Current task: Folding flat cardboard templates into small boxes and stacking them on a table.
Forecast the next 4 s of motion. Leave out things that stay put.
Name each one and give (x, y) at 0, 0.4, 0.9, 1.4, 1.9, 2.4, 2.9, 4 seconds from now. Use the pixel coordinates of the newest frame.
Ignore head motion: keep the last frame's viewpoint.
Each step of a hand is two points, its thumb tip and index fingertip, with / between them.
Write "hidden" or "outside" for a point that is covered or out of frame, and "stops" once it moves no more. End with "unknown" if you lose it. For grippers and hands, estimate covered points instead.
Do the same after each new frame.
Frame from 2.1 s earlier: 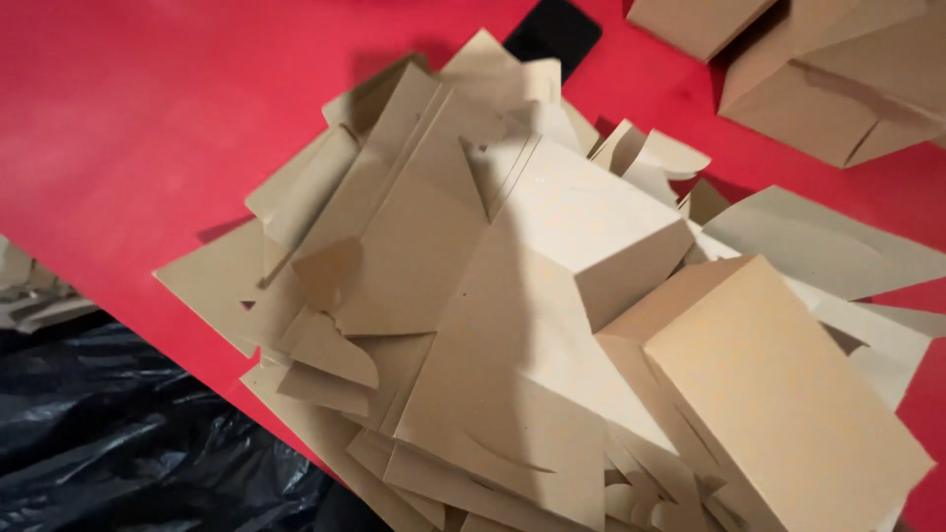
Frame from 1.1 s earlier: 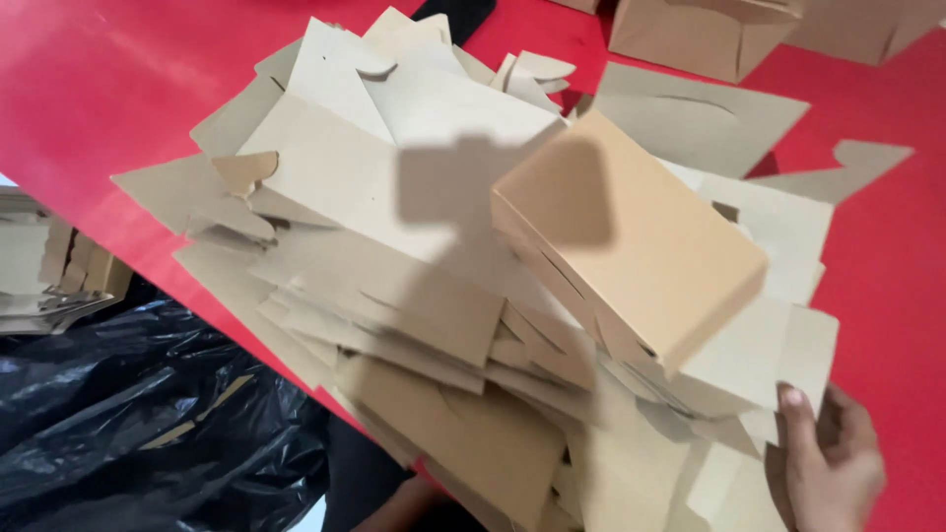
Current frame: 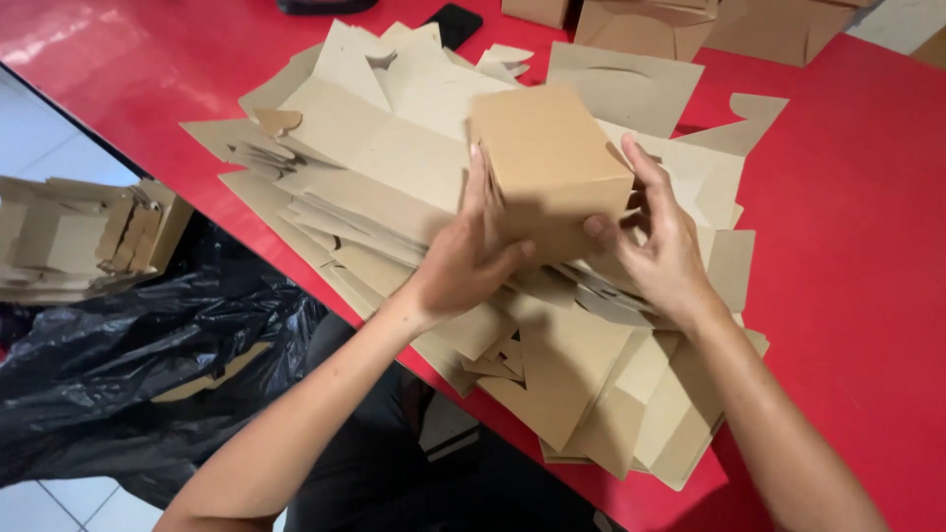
folded brown cardboard box: (551, 170) (520, 176) (523, 178) (523, 189) (463, 176) (276, 125) (226, 77) (600, 200)
pile of flat cardboard templates: (495, 236) (495, 236) (495, 236) (511, 245) (475, 239) (323, 189) (297, 176) (297, 176)
single flat cardboard template: (451, 185) (451, 185) (451, 185) (456, 181) (412, 168) (361, 144) (291, 110) (291, 110)
left hand: (539, 241)/(474, 135) (491, 240)/(456, 163) (542, 273)/(430, 163) (314, 253)/(305, 253) (312, 265)/(305, 283) (182, 200)/(157, 210) (308, 134)/(148, 66) (582, 315)/(537, 221)
right hand: (591, 220)/(635, 136) (542, 229)/(567, 174) (538, 232)/(565, 178) (761, 292)/(765, 311) (680, 281)/(688, 265) (487, 198)/(508, 187) (481, 179)/(501, 119) (577, 315)/(628, 204)

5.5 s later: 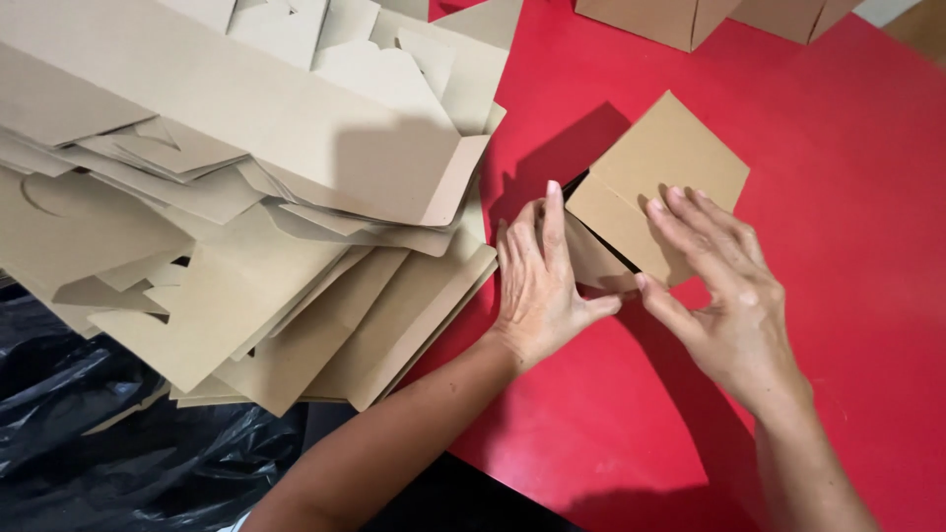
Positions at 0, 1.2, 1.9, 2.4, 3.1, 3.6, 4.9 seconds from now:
folded brown cardboard box: (650, 192) (634, 192) (650, 190) (614, 189) (646, 271) (696, 248) (761, 44)
left hand: (634, 287)/(547, 187) (625, 294)/(540, 195) (617, 302)/(588, 204) (590, 298)/(558, 202) (584, 317)/(562, 186) (575, 384)/(555, 278) (505, 386)/(510, 385)
right hand: (637, 278)/(652, 209) (633, 283)/(632, 200) (629, 307)/(609, 246) (628, 180)/(640, 138) (734, 224)/(673, 225) (771, 268)/(772, 259) (571, 85)/(562, 65)

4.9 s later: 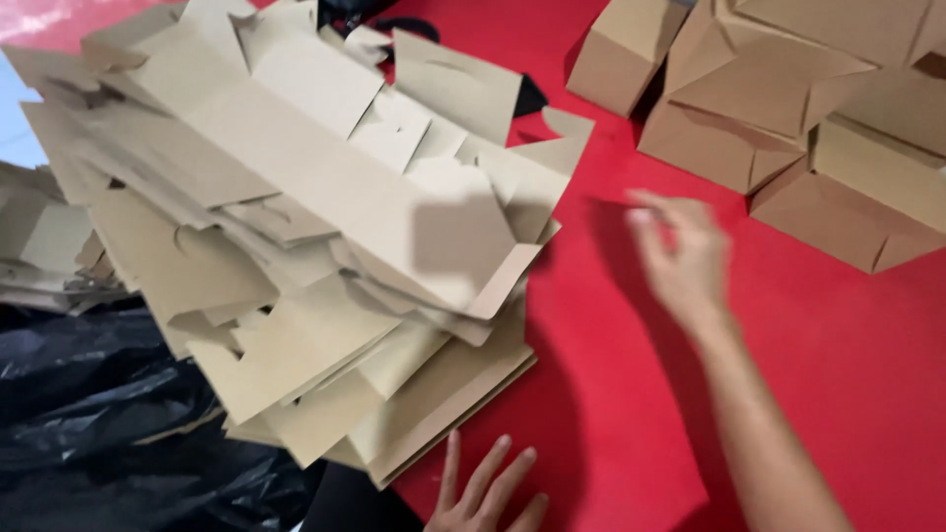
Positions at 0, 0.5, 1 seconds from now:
left hand: (538, 497)/(544, 497) outside/(536, 519) (446, 497)/(453, 480)
right hand: (640, 214)/(633, 196) (478, 235)/(503, 227) (522, 201)/(518, 197)

